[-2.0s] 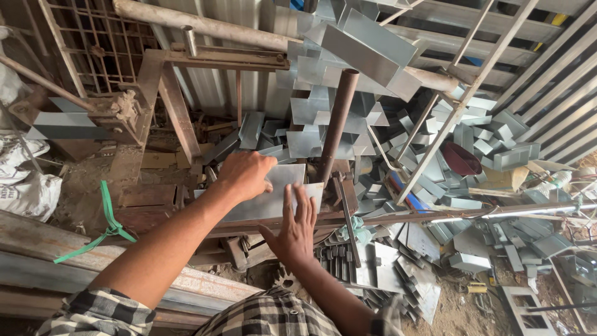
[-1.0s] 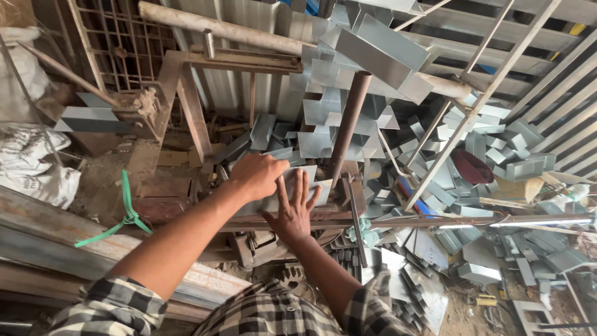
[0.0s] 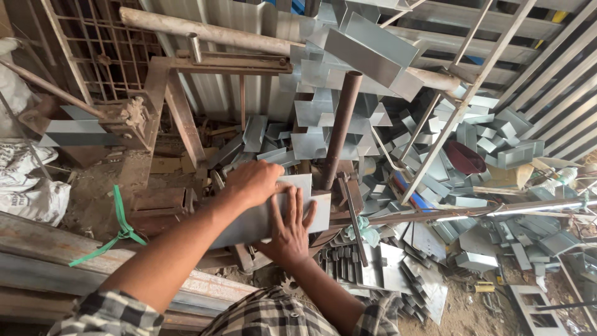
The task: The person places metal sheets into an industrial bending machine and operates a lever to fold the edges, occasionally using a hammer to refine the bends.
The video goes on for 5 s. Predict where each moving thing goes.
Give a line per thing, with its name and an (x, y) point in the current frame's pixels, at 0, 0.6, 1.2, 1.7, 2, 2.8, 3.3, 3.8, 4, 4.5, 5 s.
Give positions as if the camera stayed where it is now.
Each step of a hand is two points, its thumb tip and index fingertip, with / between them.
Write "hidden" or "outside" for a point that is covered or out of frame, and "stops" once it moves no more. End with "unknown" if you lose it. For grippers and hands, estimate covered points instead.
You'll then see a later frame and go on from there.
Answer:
notched galvanized metal sheet: (264, 215) (263, 201) (266, 205) (262, 209) (267, 208) (271, 206) (265, 181) (260, 181) (267, 186) (267, 216) (266, 219)
rusty pipe lever of the bending machine: (340, 131) (340, 131) (340, 131) (340, 131) (340, 131) (340, 131) (340, 131) (340, 131) (340, 131) (347, 250) (338, 255)
left hand: (287, 189)/(273, 183) (287, 183)/(275, 177) (291, 192)/(273, 195) (293, 213)/(282, 211) (293, 221)/(285, 209) (298, 195)/(287, 190) (290, 158)/(275, 157) (287, 163)/(273, 150) (288, 175)/(278, 160) (283, 239)/(286, 230) (302, 258)/(307, 222)
right hand: (252, 246)/(274, 194) (256, 225)/(265, 195) (263, 226)/(261, 209) (264, 231)/(268, 210) (264, 236)/(267, 215) (259, 227)/(266, 200) (252, 203)/(261, 172) (274, 195)/(279, 170) (355, 149)/(366, 135) (429, 266)/(387, 236) (370, 281)/(341, 254)

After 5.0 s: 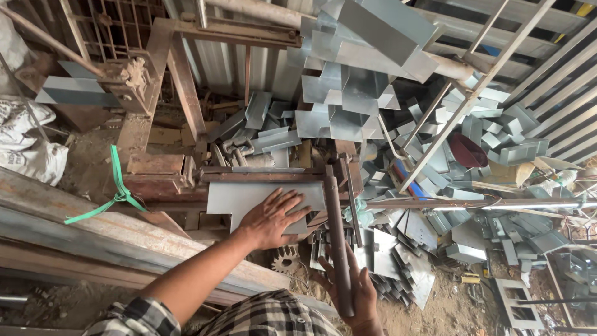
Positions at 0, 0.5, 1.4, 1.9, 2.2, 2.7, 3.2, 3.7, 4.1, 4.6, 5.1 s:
notched galvanized metal sheet: (267, 200) (268, 202) (267, 207) (265, 198) (268, 168) (269, 170) (280, 199) (250, 184) (249, 184) (252, 186) (247, 179)
rusty pipe lever of the bending machine: (338, 241) (346, 240) (336, 232) (351, 231) (348, 112) (345, 105) stops
metal-handled hammer: (353, 201) (353, 201) (353, 201) (353, 201) (353, 201) (353, 201) (353, 201) (353, 201) (353, 201) (355, 200) (352, 188)
left hand: (300, 242)/(308, 206) (291, 240)/(309, 209) (282, 232)/(302, 217) (284, 216)/(303, 210) (288, 156)/(275, 151) (296, 160)/(272, 146) (255, 204)/(247, 187) (206, 214)/(217, 213) (227, 196)/(229, 196) (226, 189)/(234, 191) (246, 190)/(250, 185)
right hand: (368, 269)/(340, 241) (420, 274)/(375, 235) (330, 270)/(346, 243) (390, 240)/(378, 224) (371, 178)/(377, 157) (311, 187)/(335, 167) (310, 243)/(306, 232) (270, 222)/(258, 212) (303, 237)/(299, 234) (353, 222)/(370, 202) (352, 209)/(357, 194)

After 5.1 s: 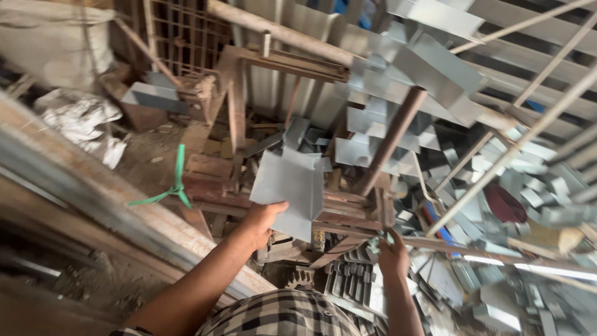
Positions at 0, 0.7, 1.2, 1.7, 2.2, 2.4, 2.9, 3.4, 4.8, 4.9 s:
notched galvanized metal sheet: (289, 191) (223, 149) (223, 145) (223, 141) (219, 144) (221, 143) (217, 172) (224, 190) (187, 171) (191, 166)
metal-handled hammer: (384, 219) (345, 232) (271, 179) (255, 182) (249, 198) (258, 190) (344, 267) (342, 278) (243, 166) (244, 166)
left hand: (287, 201)/(290, 198) (210, 161)/(209, 160) (206, 158)/(205, 156) (209, 155)/(207, 152) (207, 155)/(206, 151) (209, 154)/(208, 152) (209, 188)/(213, 183) (215, 201)/(219, 194) (169, 186)/(157, 194) (166, 180)/(156, 184)
right hand: (381, 240)/(388, 226) (351, 267)/(353, 249) (294, 210)/(284, 196) (277, 205)/(269, 204) (269, 216)/(266, 206) (279, 217)/(276, 203) (342, 284)/(349, 271) (339, 298)/(348, 285) (265, 197)/(259, 174) (261, 194)/(256, 171)

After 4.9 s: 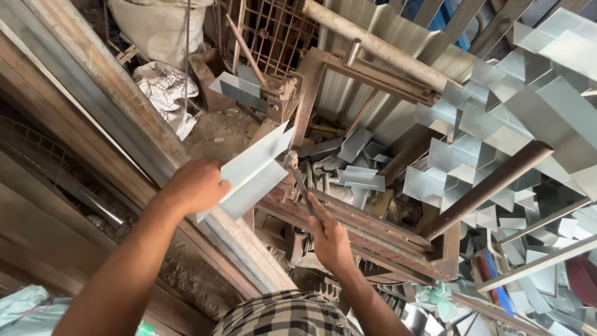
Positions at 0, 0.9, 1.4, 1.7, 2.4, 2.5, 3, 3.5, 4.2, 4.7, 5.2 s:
notched galvanized metal sheet: (250, 173) (246, 157) (244, 169) (293, 206) (305, 245) (307, 249) (359, 299) (348, 291) (347, 271) (356, 261) (357, 260)
metal-handled hammer: (303, 189) (311, 186) (376, 261) (450, 314) (443, 289) (444, 294) (449, 306) stops
left hand: (224, 182)/(214, 183) (214, 161)/(201, 154) (215, 186)/(219, 180) (267, 236)/(274, 223) (290, 269)/(296, 259) (290, 273)/(296, 262) (315, 273)/(325, 268) (301, 253)/(319, 270) (314, 254)/(318, 256) (320, 245)/(320, 243) (321, 244)/(322, 247)
right hand: (312, 218)/(311, 192) (320, 219)/(319, 194) (375, 296)/(386, 273) outside/(456, 326) (430, 308)/(450, 287) (428, 311)/(464, 294) outside/(422, 306) (403, 315)/(387, 305) (408, 286)/(394, 279) (414, 273)/(404, 269) (412, 267)/(402, 264)

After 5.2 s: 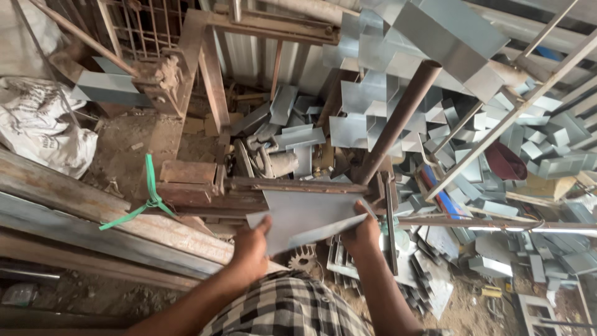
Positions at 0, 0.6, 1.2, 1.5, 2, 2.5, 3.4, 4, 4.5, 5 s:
notched galvanized metal sheet: (308, 217) (303, 203) (301, 206) (300, 208) (298, 205) stops
left hand: (267, 217)/(271, 219) (262, 197)/(264, 198) (261, 197)/(263, 201) (259, 197)/(261, 201) (260, 200)/(260, 206) (258, 198)/(258, 200) stops
right hand: (359, 202)/(350, 202) (353, 205)/(343, 202) (350, 211)/(346, 209) (349, 214)/(346, 214) (350, 219)/(342, 220) (343, 204)/(339, 207) stops

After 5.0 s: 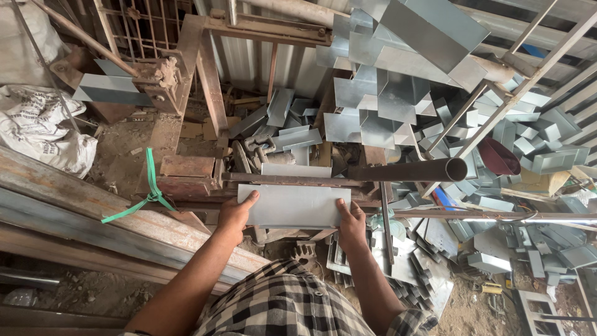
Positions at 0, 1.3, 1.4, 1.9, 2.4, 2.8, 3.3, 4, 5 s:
rusty pipe lever of the bending machine: (407, 171) (407, 171) (407, 171) (406, 175) (426, 191) (426, 205) (407, 255) (375, 251) (369, 238)
left hand: (257, 193)/(255, 199) (256, 192)/(257, 194) (256, 192)/(256, 198) (224, 217)/(207, 207) (519, 207)/(497, 171) (502, 217)/(495, 202) outside/(463, 322) outside (330, 221)/(320, 216)
right hand: (340, 200)/(336, 199) (338, 201)/(334, 203) (342, 206)/(344, 203) (481, 187)/(454, 164) (455, 158)/(438, 149) (455, 185)/(449, 169) (427, 287)/(410, 277) (375, 325)/(373, 318) (354, 282)/(379, 246)

